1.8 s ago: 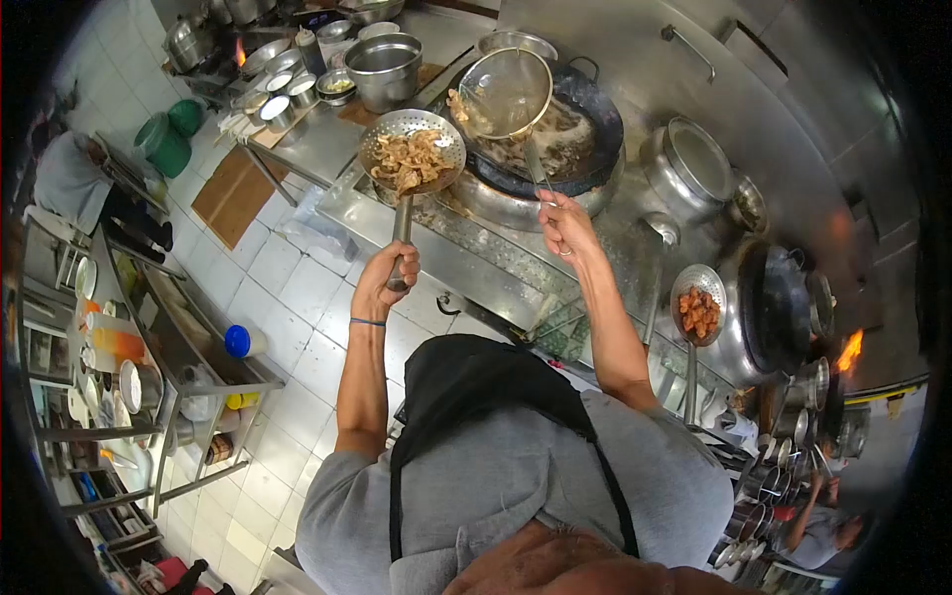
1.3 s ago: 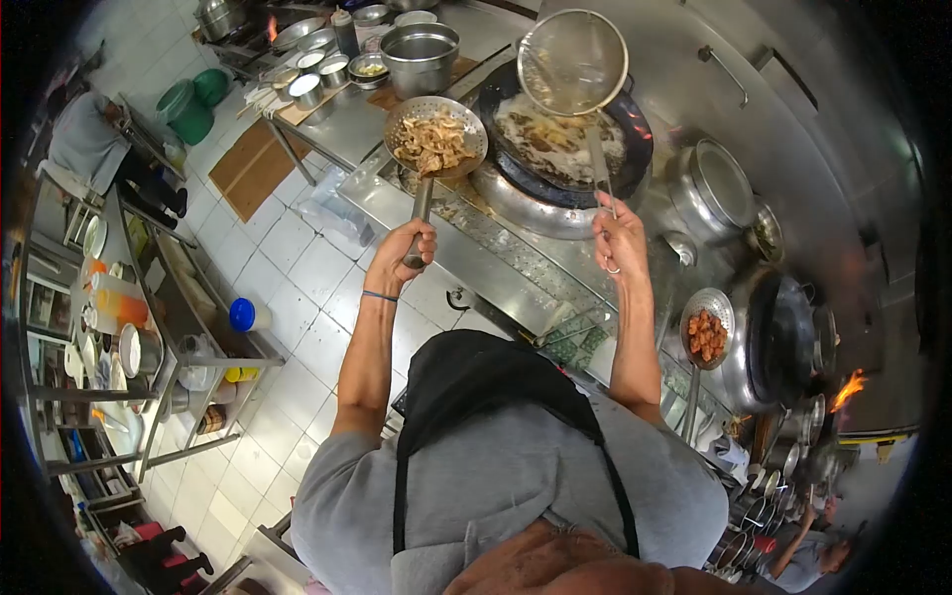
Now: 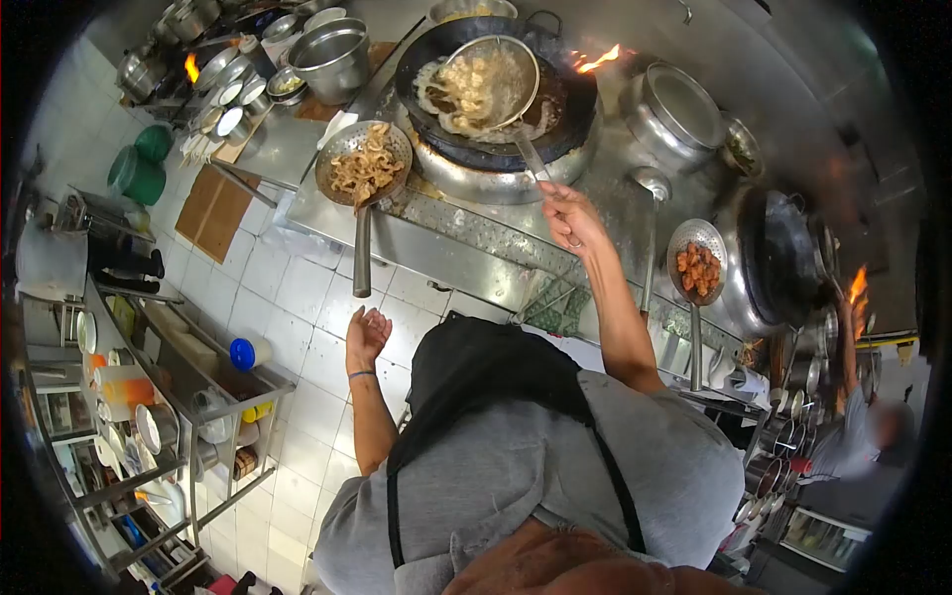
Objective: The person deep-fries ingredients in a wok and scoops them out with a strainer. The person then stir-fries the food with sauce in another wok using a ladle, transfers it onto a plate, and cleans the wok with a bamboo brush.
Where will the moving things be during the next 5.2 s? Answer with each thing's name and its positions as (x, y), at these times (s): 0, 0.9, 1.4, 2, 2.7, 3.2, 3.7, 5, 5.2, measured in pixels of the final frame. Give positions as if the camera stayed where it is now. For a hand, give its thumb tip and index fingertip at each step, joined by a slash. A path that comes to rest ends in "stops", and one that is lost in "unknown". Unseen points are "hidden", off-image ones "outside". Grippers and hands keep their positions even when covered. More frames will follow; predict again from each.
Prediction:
perforated steel skimmer: (364, 171) (364, 171) (364, 171) (364, 171) (364, 171) (364, 171) (364, 171) (360, 319) (396, 393)
wire mesh strainer: (492, 86) (474, 73) (492, 68) (488, 59) (486, 68) (495, 58) (525, 80) (496, 105) (496, 105)
left hand: (362, 306)/(372, 310) (353, 360)/(355, 365) (361, 353)/(364, 356) (371, 341)/(372, 345) (371, 340)/(374, 342) (375, 328)/(376, 331) (364, 316)/(367, 318) (455, 437)/(441, 415) (491, 484)/(480, 464)
right hand: (549, 200)/(538, 185) (556, 208)/(545, 198) (563, 196)/(554, 180) (561, 169)/(553, 156) (563, 192)/(554, 179) (564, 209)/(554, 194) (588, 219)/(583, 204) (604, 198)/(599, 180) (588, 231)/(581, 214)

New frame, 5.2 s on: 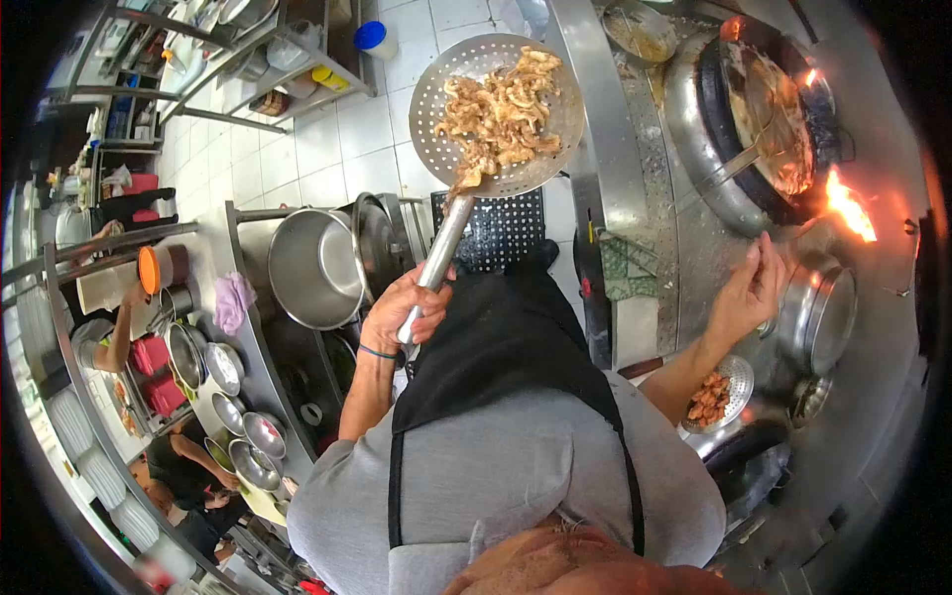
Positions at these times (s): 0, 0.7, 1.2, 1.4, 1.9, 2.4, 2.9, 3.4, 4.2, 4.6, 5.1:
perforated steel skimmer: (494, 129) (310, 296) (170, 438) (168, 433) (157, 438) (244, 291) (639, 100) (682, 43) (673, 51) (678, 62) (665, 22)
wire mesh strainer: (773, 126) (773, 126) (773, 126) (773, 126) (773, 126) (773, 126) (773, 126) (773, 126) (822, 149) (852, 203) (822, 129)
left hand: (438, 298)/(452, 275) (357, 393)/(359, 375) (224, 424)/(226, 421) (202, 402)/(207, 401) (203, 417)/(205, 420) (282, 352)/(289, 344) (482, 137)/(498, 143) (589, 46)/(606, 66) (598, 93)/(604, 101) (599, 91)/(604, 102) (591, 57)/(598, 67)
right hand: (752, 249)/(762, 234) (413, 297)/(416, 288) (329, 332)/(329, 325) (364, 322)/(365, 315) (422, 305)/(423, 299) (500, 257)/(500, 253) (629, 283)/(627, 278) (607, 299)/(603, 297) (776, 243)/(786, 236) (798, 285)/(792, 282) (786, 206)/(783, 202)

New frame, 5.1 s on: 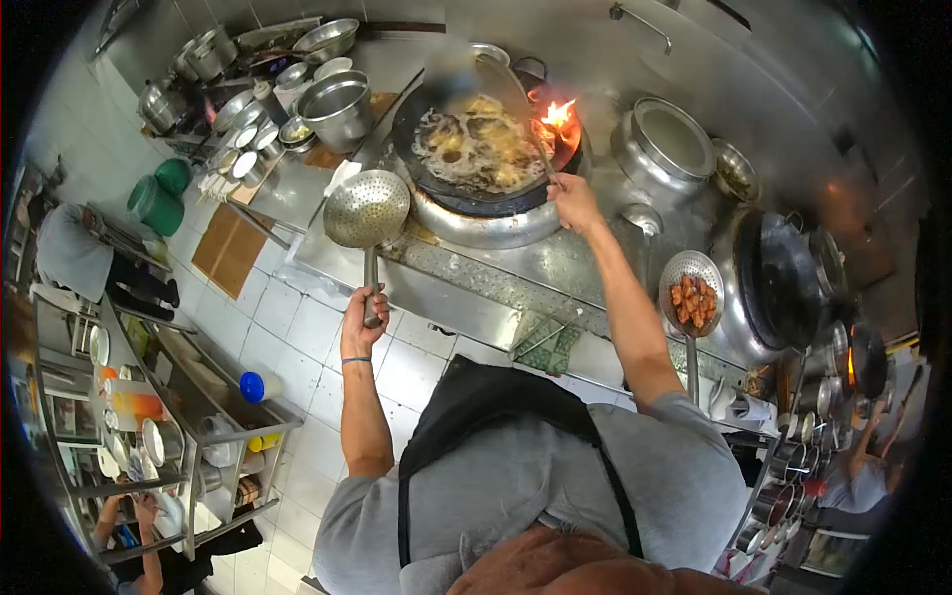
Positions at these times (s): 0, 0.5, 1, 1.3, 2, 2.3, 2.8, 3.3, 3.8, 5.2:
perforated steel skimmer: (367, 216) (326, 160) (414, 87) (440, 111) (438, 153) (439, 155) (439, 153) (446, 159) stops
wire mesh strainer: (506, 98) (549, 92) (532, 143) (512, 133) (576, 100) (575, 91) (519, 123) (554, 90) (552, 147) (699, 62)
left hand: (370, 287)/(380, 286) (334, 263)/(332, 261) (381, 160)/(378, 154) (389, 182)/(390, 170) (353, 196)/(365, 170) (347, 198)/(362, 170) (343, 210)/(345, 181) (319, 242)/(309, 226) (344, 221)/(338, 205) (306, 280)/(295, 269)
right hand: (551, 187)/(548, 186) (567, 211)/(565, 203) (537, 225)/(536, 220) (522, 236)/(518, 230) (567, 247)/(573, 229) (560, 219)/(570, 205) (524, 197)/(522, 199) (543, 210)/(538, 210) (533, 205)/(527, 213) (707, 170)/(700, 158)

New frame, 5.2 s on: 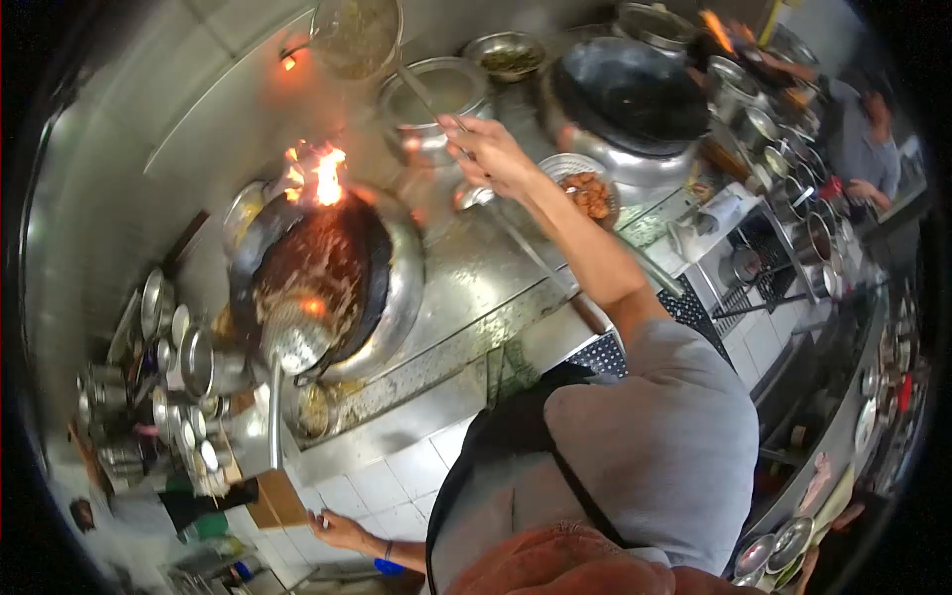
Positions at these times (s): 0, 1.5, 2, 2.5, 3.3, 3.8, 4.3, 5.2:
wire mesh strainer: (359, 37) (458, 253) (487, 262) (488, 253) stops
left hand: (320, 512)/(308, 511) (347, 434)/(332, 424) (373, 406)/(360, 393) (414, 383)/(399, 367) (760, 399)/(764, 388) (760, 400)/(765, 392) (751, 400)/(757, 393) (744, 407)/(751, 401)
right hand: (451, 135)/(437, 129) (574, 355)/(567, 332) (597, 389)/(608, 363) (616, 400)/(623, 383) (741, 428)/(743, 424) (728, 439)/(732, 434) (720, 437)/(722, 433) (727, 519)/(728, 514)

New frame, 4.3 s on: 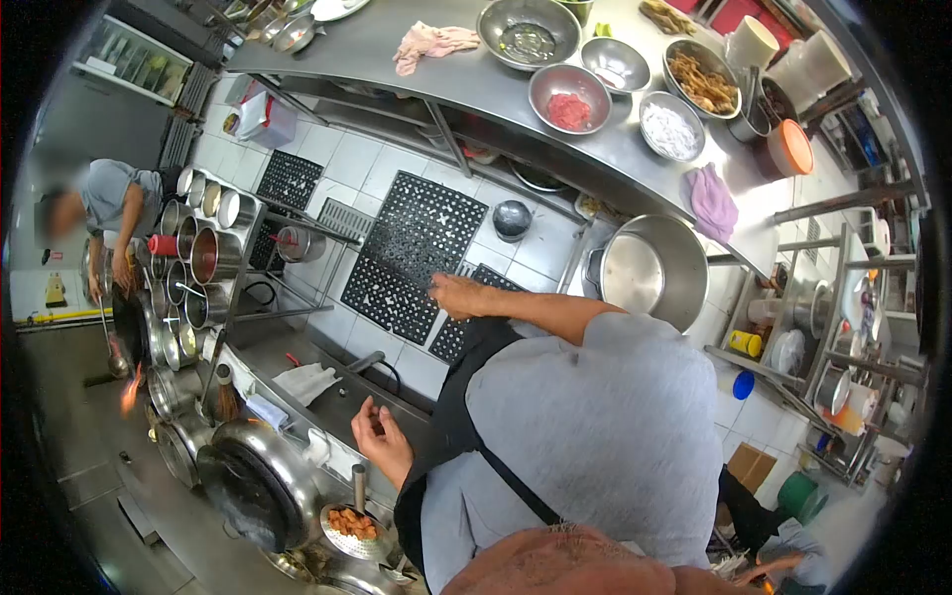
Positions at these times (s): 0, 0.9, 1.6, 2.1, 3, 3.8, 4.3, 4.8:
perforated steel skimmer: (355, 530) (355, 530) (355, 530) (355, 530) (357, 531) (331, 529) (344, 542) (388, 589)
left hand: (382, 410)/(372, 400) (394, 410)/(384, 399) (392, 418)/(383, 407) (394, 459)/(383, 455) (459, 549)/(458, 546) (376, 516)/(376, 502) (398, 557)/(394, 548) (436, 589)/(429, 584)
right hand: (448, 304)/(442, 300) (538, 202)/(532, 200) (501, 225)/(498, 229) (438, 301)/(438, 302) (366, 505)/(376, 502) (397, 534)/(391, 523) (399, 489)/(395, 481) (403, 505)/(403, 504)

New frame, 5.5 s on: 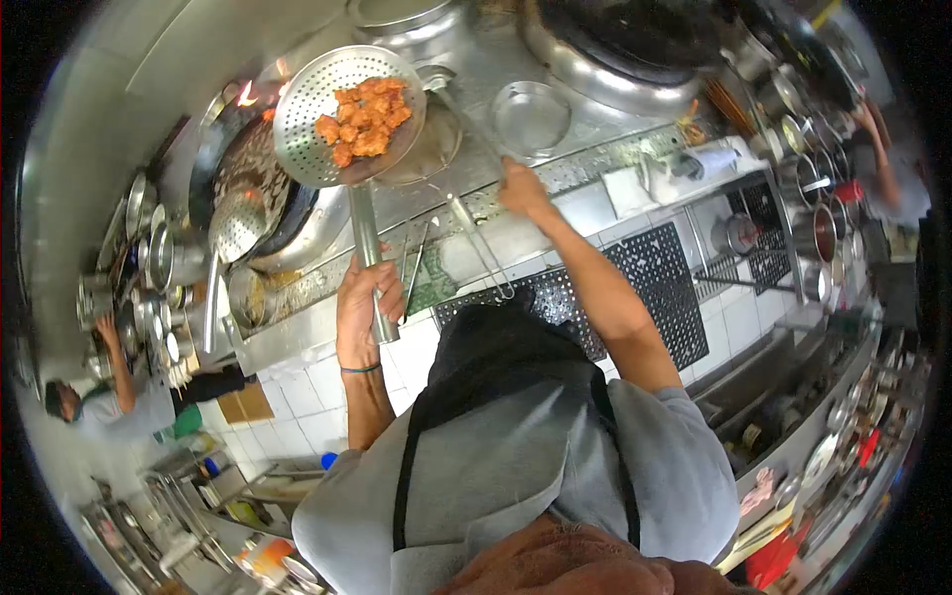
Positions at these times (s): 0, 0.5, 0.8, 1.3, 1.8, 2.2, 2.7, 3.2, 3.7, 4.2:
perforated steel skimmer: (351, 125) (391, 133) (447, 117) (522, 130) (548, 145) (558, 141) (582, 140) (581, 143) (569, 142) (546, 105)
long steel ladle with wooden handle: (473, 131) (511, 136) (552, 131) (589, 178) (622, 182) (650, 178) (810, 166) (850, 108) (784, 126) (685, 162)
left hand: (385, 265)/(385, 247) (418, 264)/(412, 255) (467, 236)/(459, 227) (522, 247)/(515, 239) (528, 259)/(526, 250) (528, 258)/(528, 245) (571, 263)/(570, 250) (624, 278)/(617, 266) (617, 271)/(606, 260) (621, 240)/(610, 228)
right hand: (505, 183)/(505, 166) (525, 194)/(532, 178) (586, 245)/(593, 215) (617, 266)/(602, 254) (651, 287)/(630, 271) (666, 282)/(649, 268) (804, 243)/(791, 221) (838, 126)/(836, 131) (786, 226)/(783, 213) (705, 267)/(692, 243)

